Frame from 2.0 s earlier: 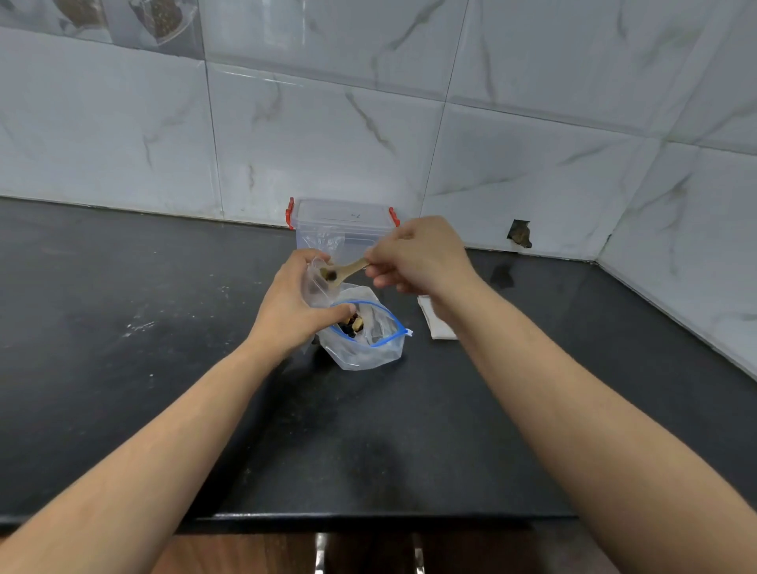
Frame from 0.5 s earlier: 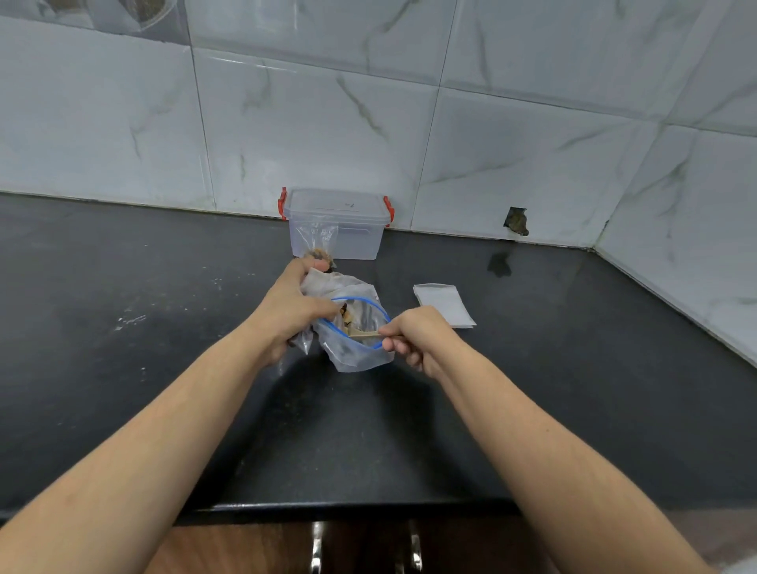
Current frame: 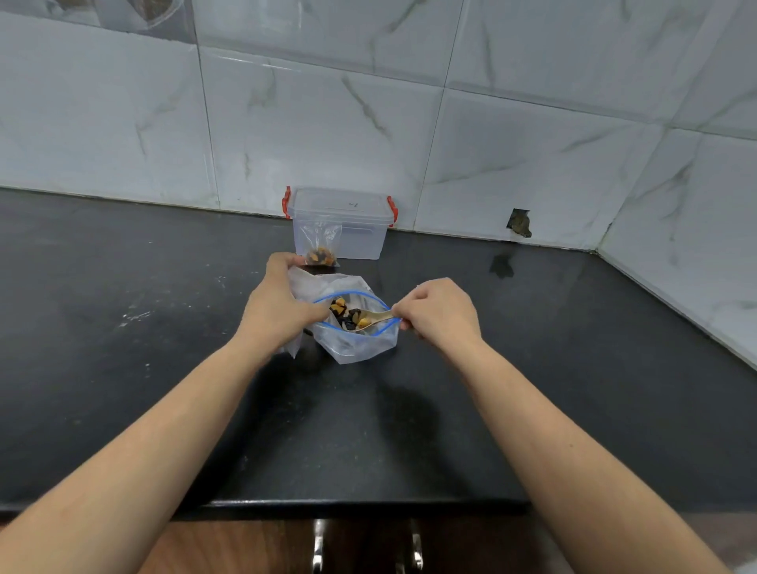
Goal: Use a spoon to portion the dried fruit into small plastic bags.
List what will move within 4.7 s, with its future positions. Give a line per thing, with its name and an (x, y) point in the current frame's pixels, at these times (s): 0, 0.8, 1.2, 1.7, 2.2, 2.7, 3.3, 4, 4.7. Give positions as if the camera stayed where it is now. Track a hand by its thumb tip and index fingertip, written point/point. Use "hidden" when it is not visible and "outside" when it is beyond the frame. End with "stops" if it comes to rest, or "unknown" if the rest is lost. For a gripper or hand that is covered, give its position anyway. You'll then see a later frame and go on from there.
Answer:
wooden spoon: (384, 316) (383, 312) (389, 267) (360, 234) (384, 308) (378, 328) stops
small clear plastic bag: (300, 301) (301, 287) (313, 281) (310, 277) (288, 273) (312, 250) (355, 204) (347, 229) (351, 239)
left hand: (325, 308)/(302, 259) (331, 302)/(297, 241) (352, 304)/(317, 237) (350, 299)/(314, 236) (312, 249)/(307, 242) (324, 223)/(326, 228) (346, 187)/(351, 188) (344, 216)/(340, 216) (338, 222)/(335, 220)
right hand: (398, 308)/(394, 319) (412, 310)/(416, 316) (422, 259)/(429, 268) (388, 217)/(380, 224) (407, 297)/(408, 310) (380, 240)/(373, 246) (375, 188)/(373, 190) (357, 224)/(360, 221) (355, 216)/(354, 220)

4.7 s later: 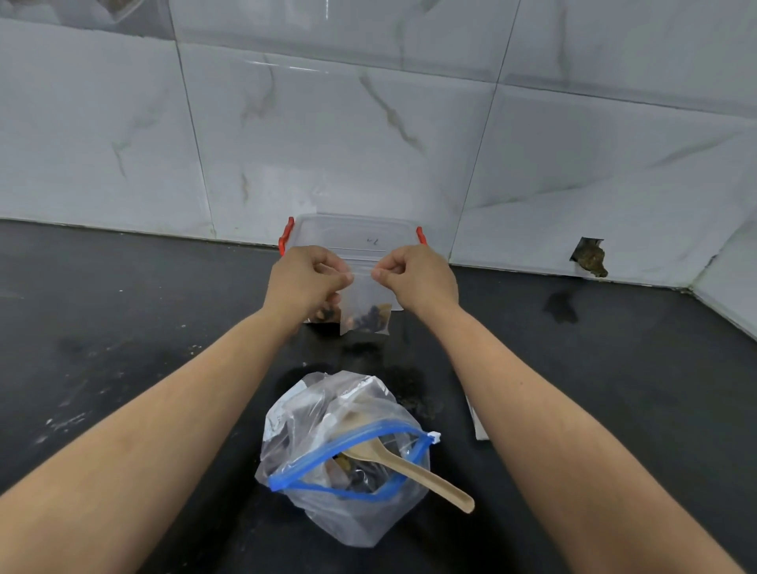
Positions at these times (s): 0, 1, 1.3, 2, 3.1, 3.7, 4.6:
wooden spoon: (405, 466) (405, 466) (405, 466) (405, 466) (405, 466) (371, 476) (391, 453)
large bag of dried fruit with blue zipper: (345, 457) (345, 457) (345, 457) (345, 457) (345, 457) (342, 450) (358, 472)
small clear plastic bag: (365, 301) (370, 336) stops
small clear plastic bag: (478, 420) (473, 381) (474, 394) (386, 377) (308, 382) (272, 424) (298, 435)
left hand: (350, 273)/(346, 271) (333, 342)/(326, 346) (307, 371)/(315, 362) (354, 363)/(366, 367) (308, 422)/(301, 318) (307, 451)/(266, 395) (319, 487)/(332, 424)
right hand: (372, 265)/(372, 268) (464, 403)/(494, 393) (515, 412)/(505, 411) (439, 346)/(456, 309) (388, 393)/(398, 387) (399, 462)/(393, 475) (415, 438)/(411, 453)

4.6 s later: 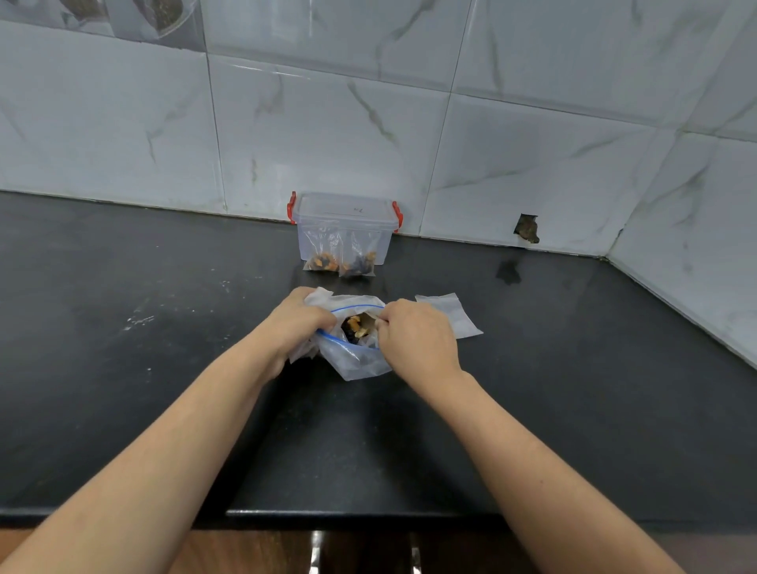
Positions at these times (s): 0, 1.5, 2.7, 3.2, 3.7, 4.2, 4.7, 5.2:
wooden spoon: (374, 322) (368, 347) (359, 286) (316, 261) (320, 244) (406, 324) (379, 338) (396, 335)
large bag of dried fruit with blue zipper: (352, 338) (360, 346) (362, 351) (362, 351) (362, 351) (366, 353) (349, 343) (361, 343)
small clear plastic bag: (313, 310) (321, 309) (307, 302) (312, 291) (297, 279) (297, 324) (284, 306) (298, 309)
left hand: (330, 329)/(335, 308) (345, 321)/(337, 288) (350, 310)/(328, 267) (342, 277)/(319, 274) (330, 281)/(296, 253) (363, 324)/(321, 320) (315, 334)/(295, 291) (337, 340)/(313, 299)
right hand: (389, 313)/(386, 325) (382, 344)/(388, 358) (369, 271)/(393, 290) (314, 237)/(318, 260) (325, 199)/(328, 224) (429, 289)/(418, 306) (393, 303)/(393, 322) (430, 327)/(417, 327)

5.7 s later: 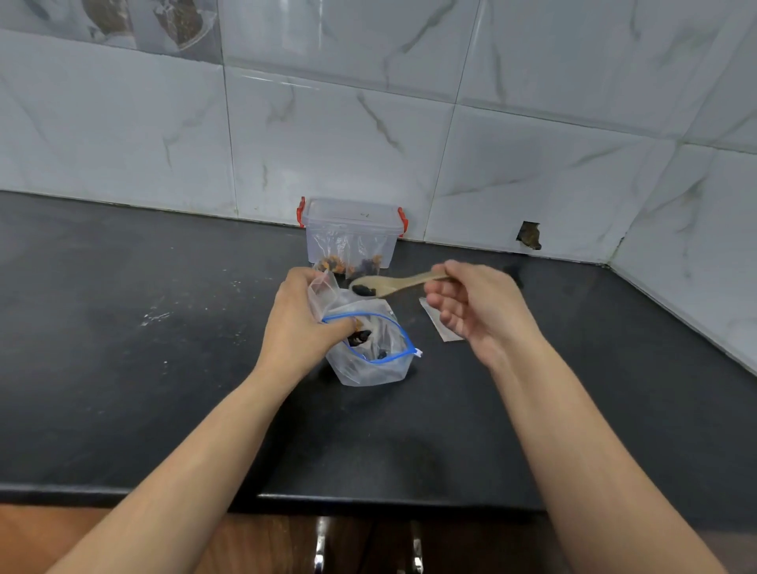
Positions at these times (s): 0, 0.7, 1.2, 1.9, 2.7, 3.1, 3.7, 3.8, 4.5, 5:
wooden spoon: (400, 283) (394, 322) (381, 324) (385, 344) (414, 347) (386, 285) (350, 275) (370, 270) (380, 342) (405, 347)
small clear plastic bag: (322, 298) (307, 312) (311, 338) (320, 331) (308, 315) (319, 306) (315, 301) (309, 300) (308, 321) (309, 321)
left hand: (357, 319)/(326, 278) (345, 320)/(309, 297) (335, 342)/(345, 323) (343, 343)/(358, 325) (345, 334)/(326, 293) (352, 333)/(328, 285) (343, 325)/(319, 282) (343, 323)/(315, 283) (341, 334)/(325, 298) (346, 338)/(325, 302)
right hand: (446, 267)/(431, 271) (414, 291)/(402, 305) (388, 309)/(388, 317) (410, 335)/(395, 344) (446, 339)/(433, 345) (429, 269)/(417, 278) (365, 253)/(362, 271) (397, 252)/(393, 263) (392, 323)/(393, 330) (429, 343)/(423, 348)

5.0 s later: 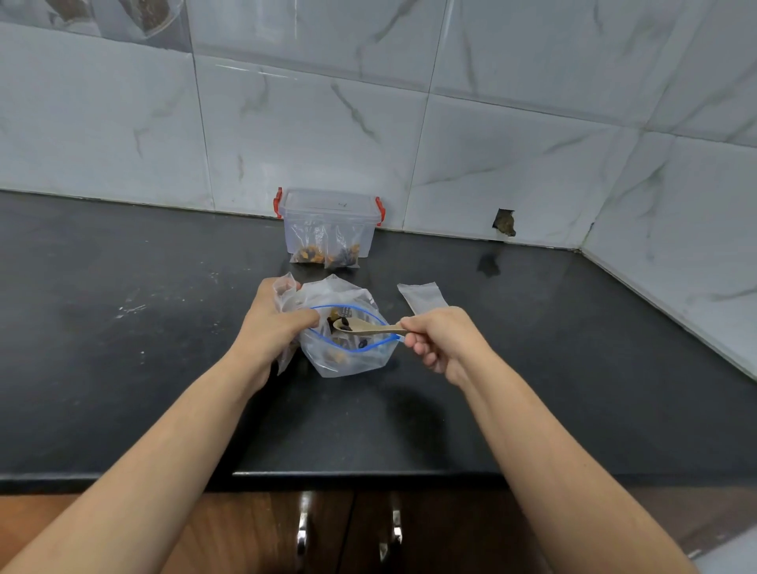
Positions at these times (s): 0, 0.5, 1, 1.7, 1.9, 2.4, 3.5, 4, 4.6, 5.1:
wooden spoon: (381, 329) (395, 290) (328, 252) (366, 334) stops
small clear plastic bag: (286, 307) (287, 293) (289, 284) (271, 259) (326, 255) (352, 264) (324, 203) (310, 214) (309, 229) (309, 229)
left hand: (323, 322)/(302, 289) (326, 315)/(297, 272) (333, 311)/(304, 264) (282, 212)/(281, 223) (339, 223)/(335, 229) (343, 239)/(344, 239) (308, 193)/(308, 197) (298, 214)/(299, 216) (284, 222)/(281, 212) (301, 253)/(300, 243)
right hand: (404, 325)/(398, 329) (422, 281)/(422, 292) (354, 230)/(349, 248) (378, 294)/(385, 291) (354, 234)/(344, 239) (377, 238)/(377, 239) (348, 193)/(338, 190) (325, 219)/(325, 219) (356, 234)/(353, 228) (419, 314)/(438, 315)

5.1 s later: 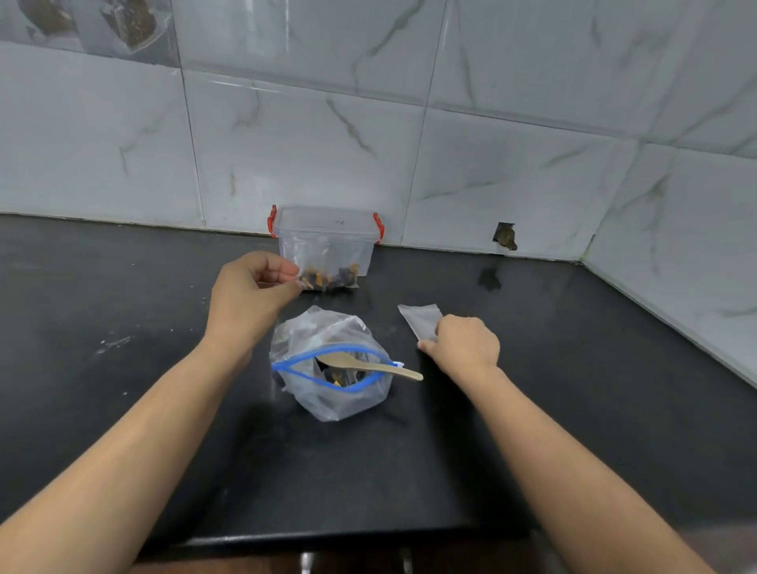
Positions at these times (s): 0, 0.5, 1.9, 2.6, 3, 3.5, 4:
wooden spoon: (368, 366) (368, 366) (368, 366) (368, 366) (363, 364) (363, 357) (352, 363)
small clear plastic bag: (422, 321) (359, 279) (357, 297) (341, 288) (285, 321) (279, 332) (283, 330)
left hand: (298, 281)/(298, 271) (324, 251)/(326, 272) (338, 297)/(347, 266) (363, 296)/(352, 286) (319, 338)/(278, 323) (312, 354)/(274, 331) (296, 375)/(300, 339)
right hand: (423, 339)/(443, 339) (402, 295)/(386, 283) (368, 284)/(366, 291) (352, 281)/(357, 284) (373, 359)/(375, 371) (375, 350)/(378, 350) (374, 353)/(369, 361)

